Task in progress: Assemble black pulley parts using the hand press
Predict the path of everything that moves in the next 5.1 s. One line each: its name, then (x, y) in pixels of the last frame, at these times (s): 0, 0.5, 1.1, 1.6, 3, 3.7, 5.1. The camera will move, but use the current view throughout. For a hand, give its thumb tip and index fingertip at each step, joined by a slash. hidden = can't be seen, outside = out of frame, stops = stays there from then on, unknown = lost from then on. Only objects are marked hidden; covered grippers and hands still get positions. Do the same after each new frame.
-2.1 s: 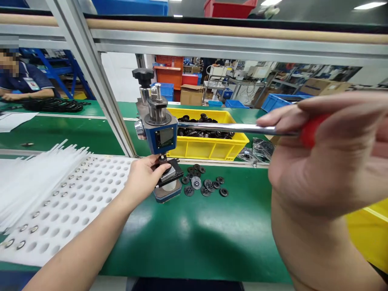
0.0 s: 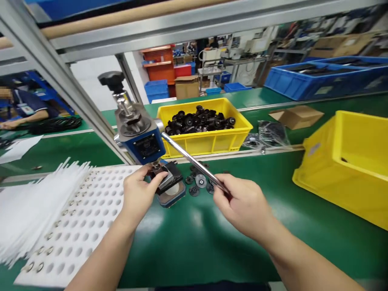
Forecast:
steel press lever with red knob: (197, 164) (204, 163) (204, 60) stops
black pulley assembly: (156, 170) (154, 171) (200, 213) (193, 215) (197, 209) (194, 211) hidden
left hand: (165, 171)/(161, 168) (167, 170)/(158, 168) (191, 208)/(192, 206) (191, 211)/(194, 216) (189, 207)/(190, 209) (182, 203)/(190, 210) (176, 202)/(193, 208)
right hand: (219, 186)/(213, 186) (255, 191)/(242, 180) (205, 216)/(197, 192) (187, 229)/(192, 211) (193, 216)/(191, 203) (194, 211)/(190, 206) (204, 223)/(191, 239)

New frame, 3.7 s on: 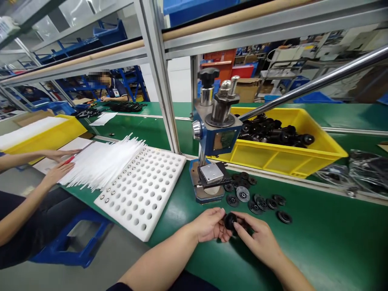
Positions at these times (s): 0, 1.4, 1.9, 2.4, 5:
left hand: (221, 208)/(225, 218) (215, 204)/(231, 218) (210, 202)/(229, 210) (209, 202)/(229, 208) unknown
right hand: (233, 222)/(227, 214) (246, 239)/(223, 247) (229, 222)/(217, 243) (246, 234)/(221, 241) (249, 223)/(247, 207)

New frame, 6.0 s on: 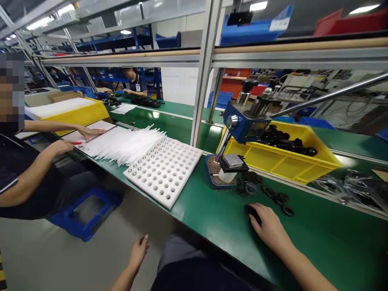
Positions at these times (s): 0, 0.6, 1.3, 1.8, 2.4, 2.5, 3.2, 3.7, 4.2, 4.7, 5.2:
dark metal cylinder with shaft: (134, 174) (129, 172) (130, 174) (175, 187) (242, 208) (241, 208) (237, 202) (232, 201) stops
large black pulley disc: (251, 211) (253, 209) (258, 209) (254, 203) (254, 202) (254, 202) (249, 203) (240, 197) (236, 198) stops
small black pulley disc: hidden hidden hidden hidden hidden hidden hidden hidden (280, 203) (246, 205) (246, 206)
left hand: (152, 229)/(150, 237) (136, 172)/(132, 172) (133, 170)/(132, 171) unknown
right hand: (252, 215)/(249, 207) (250, 212)/(255, 208) (255, 207)/(252, 206) (253, 202)/(251, 200) (256, 206)/(254, 201) (255, 205)/(252, 199) (251, 208)/(244, 193) (243, 220)/(241, 193) (274, 200)/(280, 199) (244, 211)/(244, 200) (243, 211)/(246, 201)

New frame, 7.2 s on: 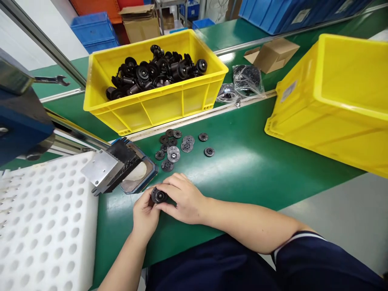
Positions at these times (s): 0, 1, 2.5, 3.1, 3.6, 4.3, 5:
dark metal cylinder with shaft: hidden hidden (150, 193) (149, 194) (157, 194) (159, 195) (148, 202)
large black pulley disc: (156, 196) (158, 195) (153, 188) (152, 190) (160, 189) (161, 190) (157, 197)
small black pulley disc: (160, 196) (161, 192) (153, 184) (151, 185) (163, 185) (165, 187) (161, 192)
left hand: (162, 200)/(161, 189) (160, 198)/(164, 190) (159, 194)/(159, 188) (158, 195)/(154, 190) (164, 196)/(162, 191) (165, 196)/(162, 194) (156, 202)/(152, 197)
right hand: (157, 206)/(156, 190) (157, 203)/(153, 191) (164, 178)/(165, 180) (165, 176)/(165, 176) (163, 192)/(161, 179) (163, 193)/(163, 184) (164, 176)/(166, 179)

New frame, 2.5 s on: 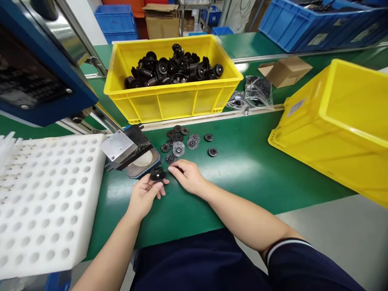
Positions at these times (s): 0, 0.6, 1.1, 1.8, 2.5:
dark metal cylinder with shaft: (155, 179) (154, 180) (160, 183) (161, 184) (153, 186)
large black pulley disc: (158, 176) (156, 177) (164, 178) (165, 179) (162, 183)
small black pulley disc: (158, 172) (156, 173) (168, 175) (168, 177) (167, 180)
left hand: (163, 182)/(163, 177) (162, 183)/(158, 178) (167, 185)/(165, 181) (167, 185)/(165, 183) (161, 187)/(157, 183)
right hand: (170, 168)/(169, 170) (171, 166)/(170, 167) (168, 180)/(166, 169) (167, 181)/(167, 174) (171, 166)/(171, 171)

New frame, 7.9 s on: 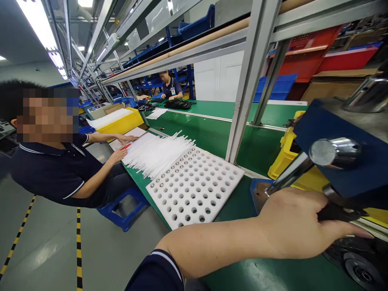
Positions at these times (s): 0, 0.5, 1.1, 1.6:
dark metal cylinder with shaft: hidden hidden (367, 283) outside
large black pulley disc: hidden hidden (387, 289) outside
small black pulley disc: hidden hidden (383, 281) outside

